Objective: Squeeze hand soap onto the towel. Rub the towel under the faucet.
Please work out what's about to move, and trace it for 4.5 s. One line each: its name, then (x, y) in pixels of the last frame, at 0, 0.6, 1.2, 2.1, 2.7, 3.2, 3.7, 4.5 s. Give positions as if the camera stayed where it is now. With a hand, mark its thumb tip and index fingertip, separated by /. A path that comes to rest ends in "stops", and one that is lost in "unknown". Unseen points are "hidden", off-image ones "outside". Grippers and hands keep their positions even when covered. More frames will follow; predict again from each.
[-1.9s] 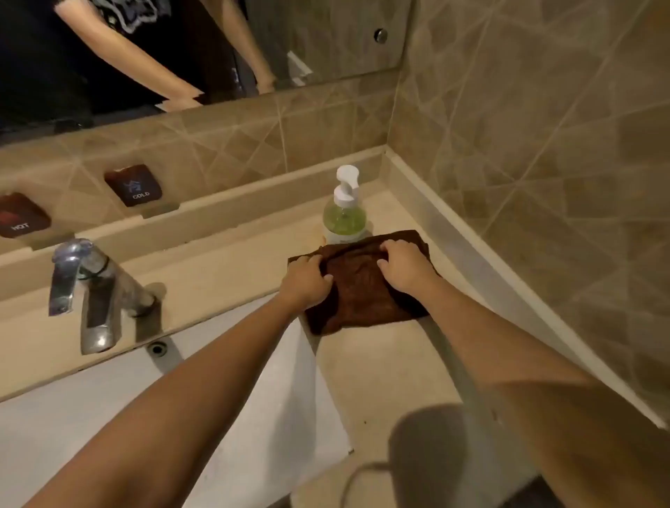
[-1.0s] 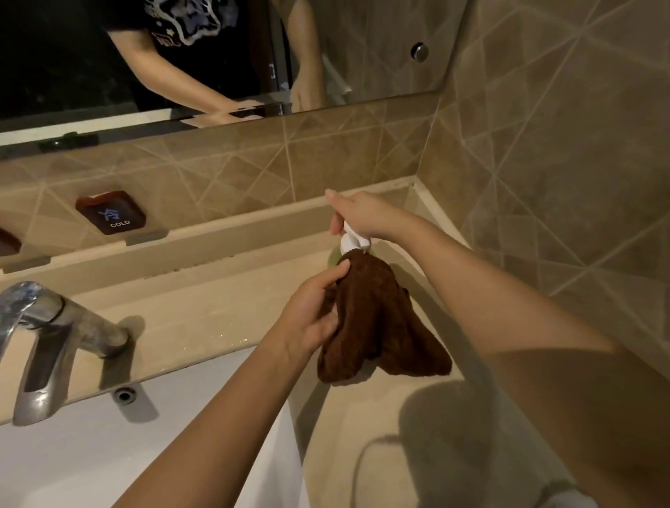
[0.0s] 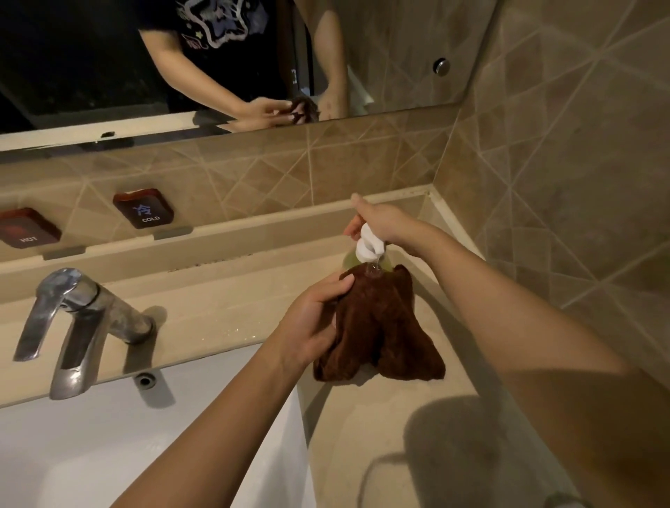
brown towel: (377, 325) (314, 383) outside outside outside outside outside outside
left hand: (359, 281)/(376, 270) (269, 313)/(297, 300) outside/(14, 452) outside outside outside outside outside
right hand: (352, 197)/(345, 240) (341, 310)/(332, 323) (103, 376)/(131, 428) outside outside outside outside outside

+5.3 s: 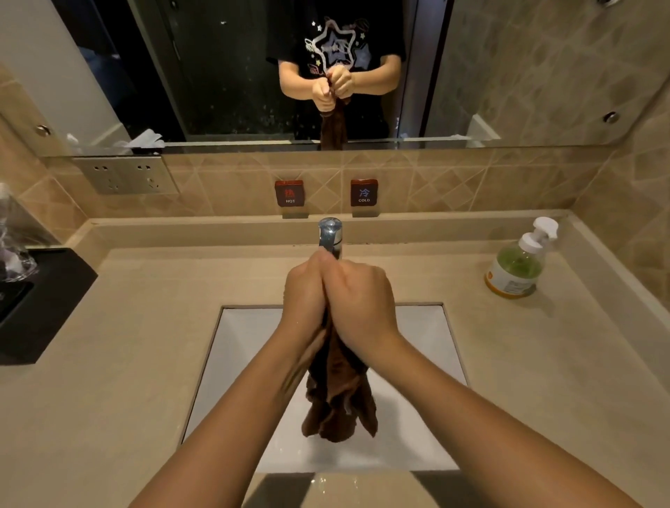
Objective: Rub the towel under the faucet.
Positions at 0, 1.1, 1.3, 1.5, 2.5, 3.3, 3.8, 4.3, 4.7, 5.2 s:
brown towel: (339, 382) (349, 363) (356, 375) (357, 375) (386, 301) (344, 377) (359, 381) (359, 356) (376, 319) (347, 360)
left hand: (334, 258)/(344, 278) (331, 249)/(355, 275) (336, 251)/(364, 277) (351, 251)/(374, 276) (322, 312)/(308, 325) (329, 251)/(360, 275) (339, 254)/(359, 271) (361, 257)/(388, 267) (358, 279)/(360, 293) (327, 243)/(356, 266)
right hand: (329, 246)/(330, 294) (321, 237)/(325, 280) (339, 234)/(338, 277) (344, 222)/(344, 270) (410, 202)/(402, 230) (342, 246)/(337, 290) (335, 235)/(332, 286) (362, 218)/(364, 256) (395, 205)/(376, 230) (346, 233)/(343, 282)

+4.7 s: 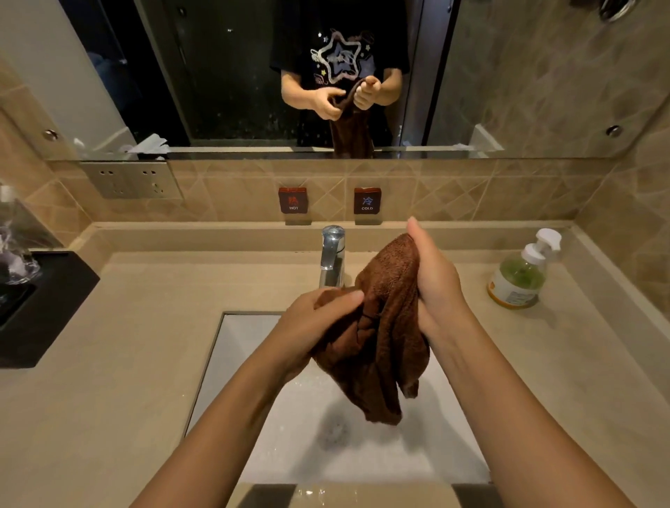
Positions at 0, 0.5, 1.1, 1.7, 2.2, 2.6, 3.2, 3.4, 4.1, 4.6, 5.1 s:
brown towel: (379, 330) (350, 371) (356, 369) (349, 387) (352, 381) (364, 356) (353, 352) (351, 373) (350, 383) (351, 377) (340, 391)
left hand: (361, 289)/(363, 303) (332, 252)/(360, 276) (347, 268)/(374, 289) (343, 272)/(365, 288) (352, 283)/(367, 298) (324, 295)/(349, 300) (295, 291)/(305, 270) (334, 335)/(334, 336) (340, 267)/(373, 293) (343, 280)/(368, 301) (329, 276)/(357, 291)
right hand: (400, 216)/(380, 240) (351, 244)/(347, 292) (365, 238)/(359, 287) (356, 259)/(351, 308) (358, 256)/(348, 301) (387, 246)/(378, 276) (377, 323)/(355, 292) (382, 303)/(380, 305) (355, 255)/(348, 290) (361, 263)/(347, 303) (336, 288)/(333, 328)

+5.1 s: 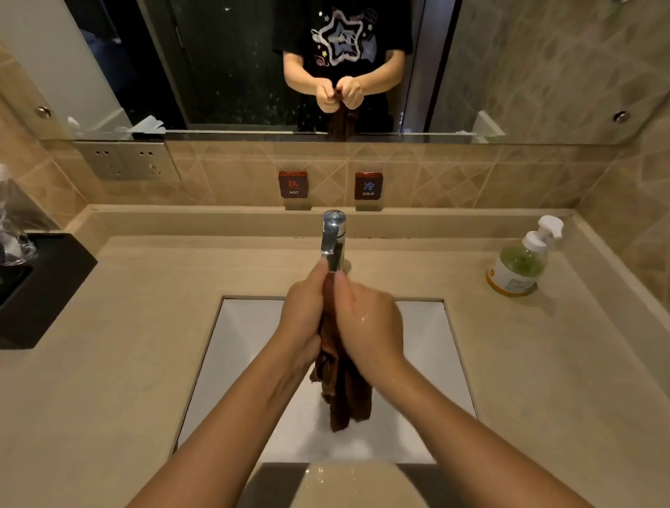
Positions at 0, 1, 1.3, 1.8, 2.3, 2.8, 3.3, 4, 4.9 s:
brown towel: (340, 372) (347, 343) (341, 344) (338, 384) (339, 363) (338, 379) (329, 385) (302, 339) (329, 387)
left hand: (330, 259)/(358, 274) (332, 264)/(362, 278) (333, 311)/(345, 310) (339, 269)/(365, 296) (334, 262)/(359, 278) (345, 286)/(367, 302) (337, 304)/(359, 322) (303, 316)/(316, 324) (335, 315)/(347, 339)
right hand: (337, 271)/(333, 310) (375, 243)/(377, 284) (386, 241)/(407, 284) (331, 261)/(328, 302) (341, 250)/(330, 289) (355, 260)/(344, 298) (344, 277)/(333, 315) (287, 379)/(273, 364) (323, 312)/(326, 327)

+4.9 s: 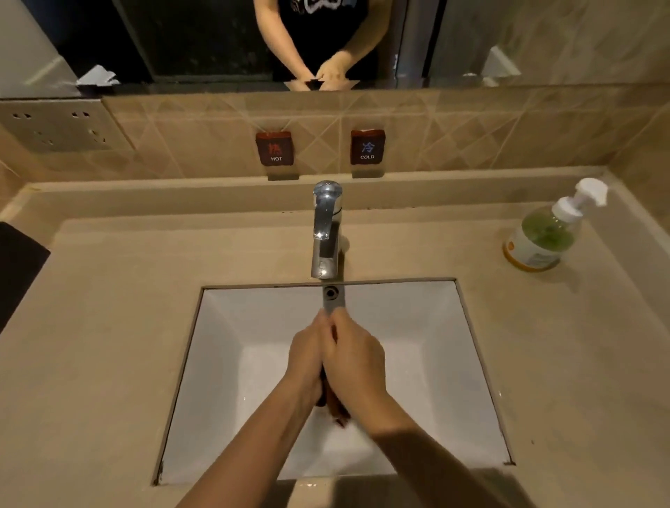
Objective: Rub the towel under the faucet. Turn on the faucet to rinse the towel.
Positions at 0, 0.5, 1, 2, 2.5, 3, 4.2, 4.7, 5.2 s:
brown towel: (332, 400) (354, 390) (345, 390) (329, 356) (328, 358) (327, 358) (329, 365) (328, 369) (317, 383)
left hand: (334, 310)/(350, 339) (341, 312)/(360, 336) (337, 317)/(355, 332) (323, 307)/(330, 300) (322, 313)/(329, 306) (321, 316)/(330, 308) (327, 329)/(336, 326) (327, 334)/(334, 334) (317, 348)/(316, 342)
right hand: (320, 312)/(324, 328) (361, 292)/(350, 314) (357, 290)/(343, 307) (319, 191)/(306, 204) (317, 192)/(317, 203) (313, 193)/(319, 200) (314, 193)/(321, 202) (318, 188)/(310, 199) (324, 364)/(325, 348)

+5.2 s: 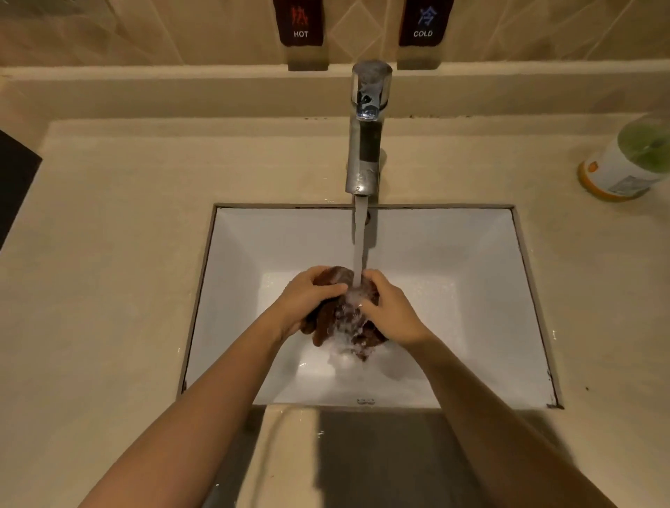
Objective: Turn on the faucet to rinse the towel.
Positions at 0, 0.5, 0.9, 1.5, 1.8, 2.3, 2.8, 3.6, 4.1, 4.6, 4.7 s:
brown towel: (343, 314) (355, 343) (358, 344) (358, 315) (347, 311) (353, 325) (348, 340) (360, 326) (352, 306) (357, 320) (351, 305)
left hand: (345, 277)/(343, 272) (352, 280)/(367, 297) (362, 276)/(374, 287) (319, 301)/(316, 311) (314, 261)/(325, 267) (346, 257)/(361, 275) (344, 254)/(361, 277) (367, 283)/(371, 280) (339, 265)/(338, 252) (345, 263)/(364, 268) (338, 257)/(360, 264)
right hand: (353, 295)/(353, 278) (357, 281)/(357, 289) (365, 285)/(363, 287) (391, 255)/(384, 286) (377, 248)/(370, 280) (362, 283)/(361, 295) (350, 274)/(345, 286) (357, 273)/(347, 271) (342, 287)/(345, 273) (366, 248)/(357, 263) (363, 251)/(348, 259)

